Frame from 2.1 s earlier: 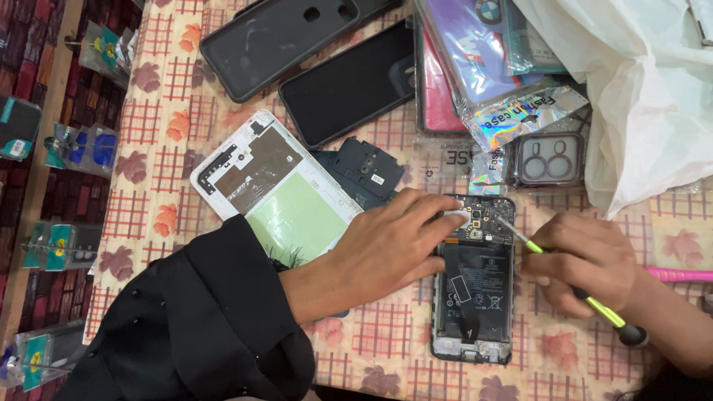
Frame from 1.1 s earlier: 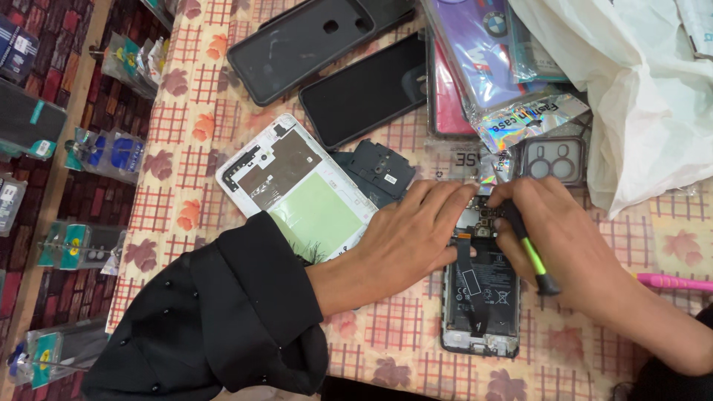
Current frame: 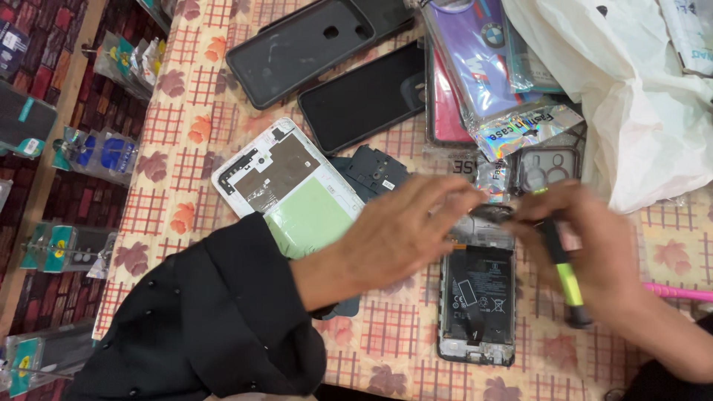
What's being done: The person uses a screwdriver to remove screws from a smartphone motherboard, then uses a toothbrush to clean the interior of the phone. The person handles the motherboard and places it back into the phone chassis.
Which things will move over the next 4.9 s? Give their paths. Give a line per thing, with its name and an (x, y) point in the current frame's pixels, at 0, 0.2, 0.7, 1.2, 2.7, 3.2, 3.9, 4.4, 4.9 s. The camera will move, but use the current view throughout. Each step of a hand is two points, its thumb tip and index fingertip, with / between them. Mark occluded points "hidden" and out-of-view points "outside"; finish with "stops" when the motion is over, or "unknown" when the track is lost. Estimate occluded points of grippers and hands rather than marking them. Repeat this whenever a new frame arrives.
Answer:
black and green screwdriver: (557, 256) (640, 209) (656, 209) (575, 257) (451, 213) (443, 246) (437, 229) (444, 237) (470, 223)
phone motherboard: (492, 212) (566, 171) (595, 218) hidden (616, 223) stops
black plastic motherboard cover: (377, 173) (395, 178) (394, 178) (413, 193) stops
left hand: (453, 250)/(482, 193) (390, 203)/(401, 155) (391, 193)/(384, 157) (408, 202)/(419, 176) (415, 203)/(396, 162) (413, 205)/(397, 162) (413, 206)/(405, 151) (415, 206)/(402, 159) (419, 198)/(414, 154)
right hand: (510, 226)/(540, 208) (587, 185)/(627, 170) (605, 204)/(632, 173) (526, 271)/(530, 233) (437, 224)/(447, 214) (434, 240)/(426, 267) (459, 239)/(428, 204) (446, 252)/(443, 241) (455, 233)/(488, 228)

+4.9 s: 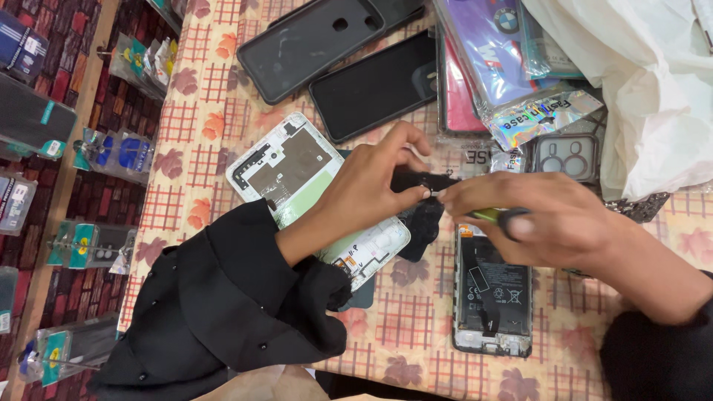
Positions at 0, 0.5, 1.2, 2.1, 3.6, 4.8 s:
black and green screwdriver: (483, 214) (539, 210) (472, 169) (471, 173) (471, 153) (504, 183)
black plastic motherboard cover: (423, 183) (435, 191) (429, 187) (429, 187) (433, 185) (427, 175)
left hand: (429, 192)/(424, 148) (409, 199)/(417, 194) (404, 200)/(409, 198) (403, 199)/(411, 197) (404, 195)/(408, 194) (429, 185)/(425, 145)
right hand: (467, 226)/(503, 217) (508, 223)/(539, 175) (452, 177)/(511, 148) (449, 182)/(506, 156) (467, 171)/(500, 126) (539, 190)/(475, 190)

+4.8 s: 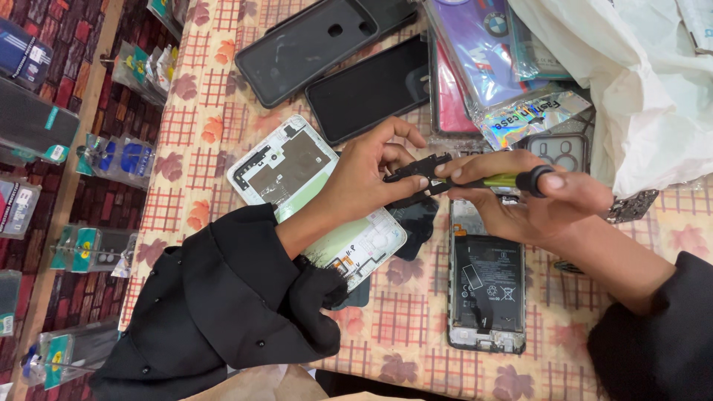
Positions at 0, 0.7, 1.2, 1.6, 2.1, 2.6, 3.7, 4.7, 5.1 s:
black and green screwdriver: (496, 180) (492, 185) (501, 194) (483, 204) (467, 195) (458, 189) (499, 138) (471, 155) (470, 157)
black plastic motherboard cover: (421, 175) (423, 178) (427, 178) (423, 175) (424, 176) (415, 177) (439, 183) (428, 179) (427, 179)
left hand: (424, 184)/(419, 145) (423, 183)/(420, 136) (428, 184)/(421, 140) (428, 184)/(421, 143) (429, 188)/(418, 130) (425, 189)/(424, 127) (414, 188)/(430, 182) (406, 196)/(409, 197) (405, 196)/(409, 197)
right hand: (530, 187)/(468, 188) (487, 198)/(466, 194) (480, 208)/(478, 195) (459, 212)/(470, 201) (460, 196)/(493, 194) (449, 204)/(486, 191) (519, 158)/(487, 111) (471, 165)/(511, 122) (460, 165)/(516, 121)

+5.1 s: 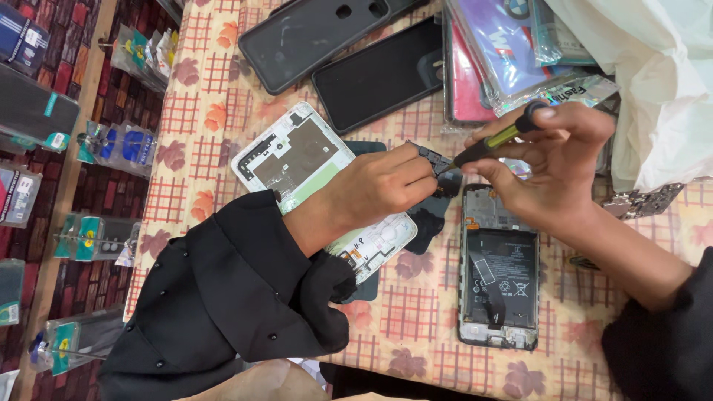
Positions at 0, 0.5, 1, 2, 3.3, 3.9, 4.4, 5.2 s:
black and green screwdriver: (487, 146) (484, 149) (510, 125) (512, 180) (483, 183) (480, 190) (495, 184) (517, 121)
black plastic motherboard cover: (439, 169) (439, 169) (444, 165) (436, 158) (428, 162) (438, 159) (436, 158) (441, 153)
left hand: (416, 187)/(420, 188) (418, 182)/(424, 184) (424, 177)/(436, 154) (436, 169)/(433, 156) (436, 172)/(433, 162) (437, 172)/(431, 162) (437, 170)/(431, 158) (436, 161)/(439, 139)
right hand: (475, 154)/(541, 107) (465, 159)/(506, 122) (483, 138)/(582, 92) (495, 198)/(538, 178) (468, 209)/(517, 198) (482, 206)/(474, 176) (481, 194)/(516, 186) (480, 164)/(506, 98)

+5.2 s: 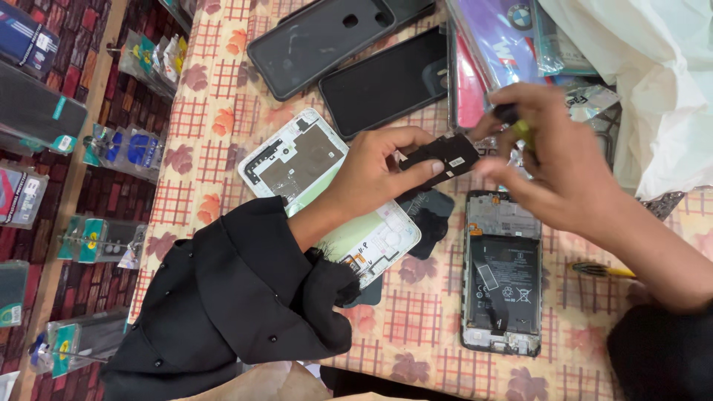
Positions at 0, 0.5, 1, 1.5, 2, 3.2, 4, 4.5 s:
black and green screwdriver: (517, 129) (507, 154) (497, 171) (502, 174) (497, 178) (600, 163) (458, 237) (447, 206)
black plastic motherboard cover: (442, 159) (444, 152) (446, 155) (447, 156) (442, 157) (449, 151) stops
left hand: (437, 167)/(440, 146) (438, 162)/(422, 122) (427, 163)/(437, 145) (431, 170)/(434, 154) (429, 160)/(429, 147) (408, 192)/(405, 185) (450, 243)/(431, 202) (444, 223)/(431, 202)
right hand: (481, 170)/(506, 106) (463, 161)/(483, 114) (448, 174)/(471, 130) (452, 176)/(480, 144) (452, 182)/(477, 154) (590, 143)/(605, 112) (501, 263)/(496, 230) (654, 299)/(639, 240)

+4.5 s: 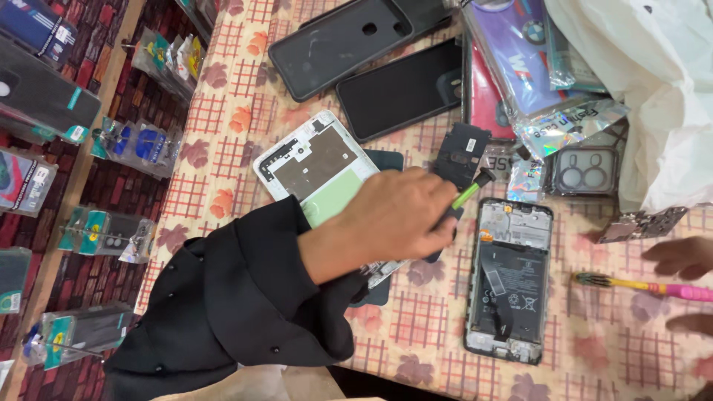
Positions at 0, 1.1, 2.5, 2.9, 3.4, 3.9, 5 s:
black and green screwdriver: (455, 208) (424, 134) (403, 153) stops
pink and yellow toothbrush: (663, 288) (587, 218) (589, 231) (603, 230) (609, 248) (613, 243) (586, 259)
left hand: (450, 224)/(438, 204) (413, 161)/(414, 129) (477, 309)/(464, 282) (474, 302)/(465, 280) (476, 315)/(463, 281) (476, 319)/(462, 281) (473, 313)/(464, 282)
right hand: (651, 309)/(639, 251) (598, 249)/(581, 212) (614, 244)/(602, 227) (635, 246)/(617, 222) (626, 262)/(617, 246) (623, 261)/(607, 237) (605, 272)/(597, 254)

